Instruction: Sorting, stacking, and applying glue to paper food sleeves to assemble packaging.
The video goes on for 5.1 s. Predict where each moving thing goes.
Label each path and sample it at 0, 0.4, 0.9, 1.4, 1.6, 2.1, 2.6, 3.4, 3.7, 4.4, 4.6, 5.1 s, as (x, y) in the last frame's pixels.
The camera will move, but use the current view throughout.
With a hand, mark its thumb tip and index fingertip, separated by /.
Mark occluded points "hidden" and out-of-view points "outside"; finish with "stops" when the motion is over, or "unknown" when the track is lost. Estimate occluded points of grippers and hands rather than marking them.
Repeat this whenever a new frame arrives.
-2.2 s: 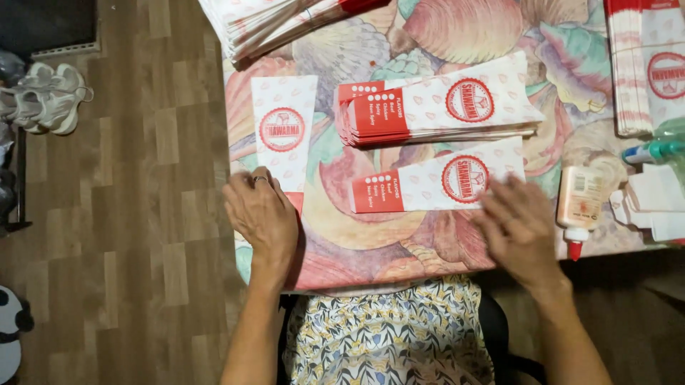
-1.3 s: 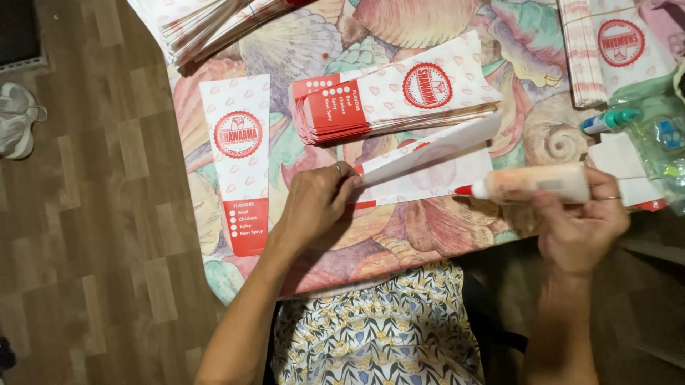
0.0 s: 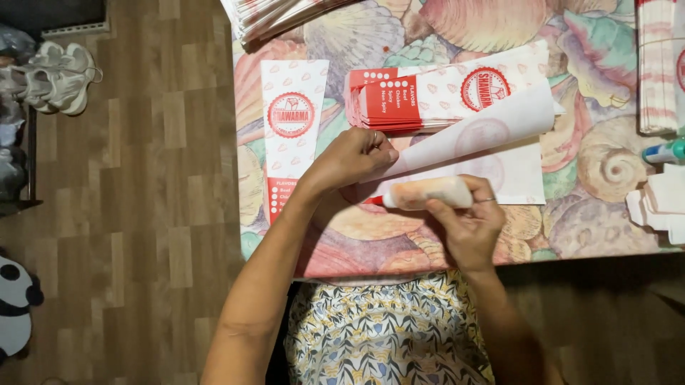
glue bottle with red nozzle: (425, 195) (593, 186) (599, 184) (599, 184) (599, 184) (599, 184) (599, 184) (599, 184) (599, 184) (599, 184) (595, 190) (604, 197)
red and white shawarma sleeve: (460, 155) (453, 175) (458, 174) (454, 174) (455, 173) (455, 174) (455, 173) (458, 173) (402, 173) (295, 114) (299, 119) (299, 119)
red and white shawarma sleeve: (449, 94) (449, 94) (449, 94) (449, 94) (449, 94) (449, 94) (449, 94) (457, 91) (461, 92) (447, 172) stops
left hand: (389, 155)/(387, 163) (408, 197)/(399, 197) (410, 200)/(410, 196) (408, 199)/(408, 197) (407, 209)/(410, 199) (422, 202)/(412, 192) (381, 197)/(372, 162) (423, 182)/(411, 172) (355, 194)/(359, 157) (355, 164)/(323, 153) (417, 206)/(405, 193) (403, 182)/(390, 195)
right hand: (432, 200)/(453, 182) (613, 175)/(639, 167) (521, 209)/(519, 199) (517, 204)/(516, 198) (511, 196)/(502, 188) (474, 191)/(518, 140) (469, 198)/(524, 136) (503, 111)/(500, 91) (497, 122)/(491, 110) (542, 186)/(548, 178) (575, 187)/(629, 176) (595, 205)/(643, 197)

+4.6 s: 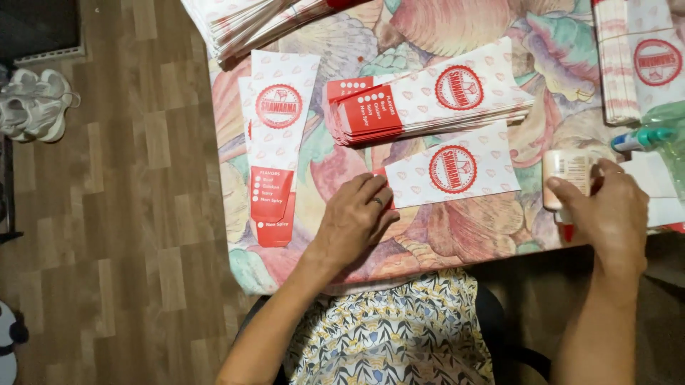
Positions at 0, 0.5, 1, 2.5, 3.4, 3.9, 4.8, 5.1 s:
glue bottle with red nozzle: (566, 182) (572, 188) (566, 199) (413, 204) (577, 186) (563, 166) stops
red and white shawarma sleeve: (431, 174) (431, 173) (430, 173) (438, 157) (443, 174) (431, 174) (423, 176) (429, 176)
left hand: (400, 210)/(387, 198) (384, 187)/(373, 201) (384, 193)/(377, 200) (375, 165)/(370, 170) (383, 181)/(374, 187) (393, 205)/(392, 200) (391, 210)/(390, 209) (365, 225)/(361, 217)
right hand: (550, 179)/(599, 165) (568, 196)/(612, 185) (561, 205)/(604, 197) (408, 212)/(436, 197) (576, 183)/(608, 184) (569, 159)/(584, 150) (432, 180)/(425, 168) (449, 189)/(466, 139)

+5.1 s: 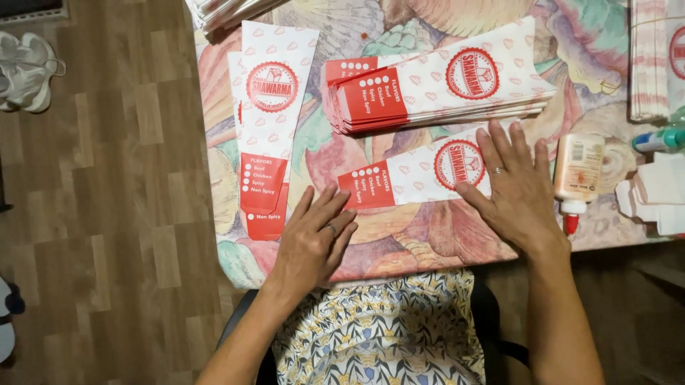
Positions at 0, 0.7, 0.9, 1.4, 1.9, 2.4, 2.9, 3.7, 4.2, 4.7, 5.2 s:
glue bottle with red nozzle: (578, 173) (578, 173) (578, 173) (578, 173) (577, 167) (640, 181) (534, 200) (530, 200) (395, 185) (586, 174) (592, 176)
red and white shawarma sleeve: (433, 171) (430, 171) (431, 171) (359, 163) (266, 127) (265, 134) stops
red and white shawarma sleeve: (440, 82) (440, 82) (440, 82) (447, 89) (429, 167) (434, 170) (450, 164) (440, 152) (450, 144) (435, 170) (434, 170)
left hand: (362, 223)/(358, 214) (397, 208)/(343, 162) (411, 185)/(387, 150) (308, 188)/(318, 176) (301, 152)/(258, 127) (402, 189)/(395, 194) (394, 155)/(388, 158) (388, 145)/(380, 154) (388, 143)/(387, 151) (390, 197)/(396, 195) (390, 205)/(394, 200)
right hand: (454, 187)/(476, 133) (449, 188)/(511, 117) (485, 125)/(516, 101) (474, 126)/(476, 108) (567, 174)/(584, 170) (625, 188)/(648, 176) (526, 204)/(562, 182) (522, 202)/(554, 186) (396, 193)/(417, 181) (596, 167)/(627, 161) (471, 194)/(472, 194)

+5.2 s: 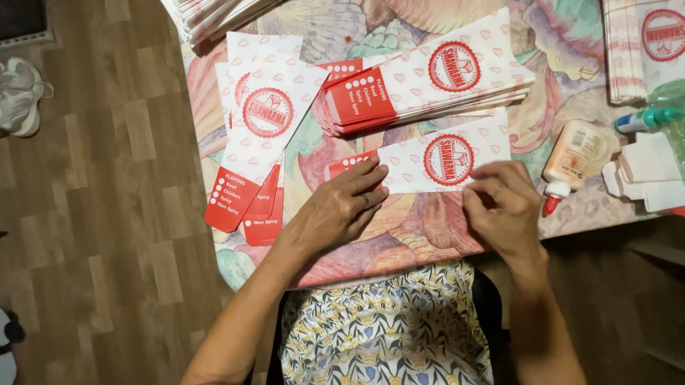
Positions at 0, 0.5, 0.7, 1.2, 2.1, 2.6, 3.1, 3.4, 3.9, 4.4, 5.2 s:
glue bottle with red nozzle: (573, 158) (573, 158) (573, 158) (573, 158) (573, 158) (578, 162) (497, 193) (541, 185) (583, 183) (421, 197) (558, 166)
red and white shawarma sleeve: (423, 165) (424, 165) (424, 167) (423, 172) (252, 135) (245, 142) stops
red and white shawarma sleeve: (425, 78) (425, 78) (425, 78) (425, 78) (416, 168) (417, 169) (434, 164) (430, 162) (429, 156) (430, 153) (417, 171)
left hand: (382, 202)/(386, 197) (355, 218)/(356, 205) (410, 193)/(399, 174) (438, 237)/(417, 157) (246, 146)/(214, 123) (392, 201)/(386, 191) (375, 163)/(368, 169) (374, 161)/(364, 171) (372, 159)/(363, 171) (371, 155)/(367, 162) (380, 205)/(389, 197)
right hand: (461, 186)/(461, 186) (466, 164)/(499, 123) (460, 166)/(497, 124) (495, 123)/(522, 114) (440, 193)/(443, 178) (560, 173)/(581, 160) (486, 202)/(507, 183) (533, 189)/(562, 172) (579, 184)/(606, 175) (415, 202)/(435, 189) (572, 158)/(603, 143)

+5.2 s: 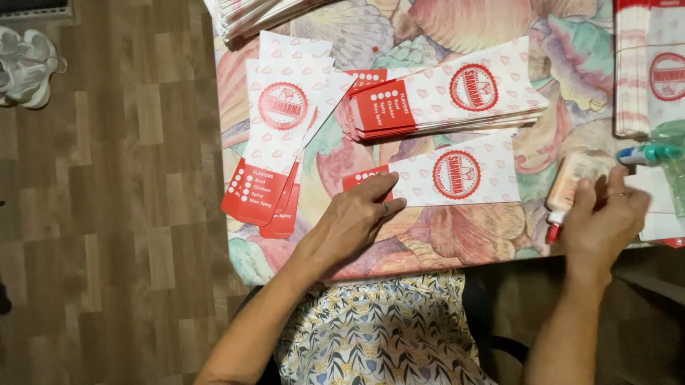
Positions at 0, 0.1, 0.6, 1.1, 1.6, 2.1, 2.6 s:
glue bottle with red nozzle: (570, 187) (582, 188) (582, 188) (582, 188) (582, 188) (576, 193) (539, 212)
red and white shawarma sleeve: (432, 179) (432, 176) (429, 180) (435, 183) (243, 118) (276, 135) (276, 135)
red and white shawarma sleeve: (443, 95) (443, 95) (443, 95) (441, 95) (432, 185) (436, 186) (439, 180)
left hand: (394, 208)/(403, 201) (394, 213)/(403, 203) (357, 231)/(354, 212) (414, 203)/(398, 173) (226, 153)/(226, 114) (407, 215)/(391, 200) (392, 188)/(384, 202)
right hand: (579, 180)/(610, 170) (555, 180)/(578, 165) (471, 224)/(517, 188) (475, 126)/(470, 89) (460, 207)/(463, 195) (568, 193)/(583, 189) (523, 215)/(552, 204)

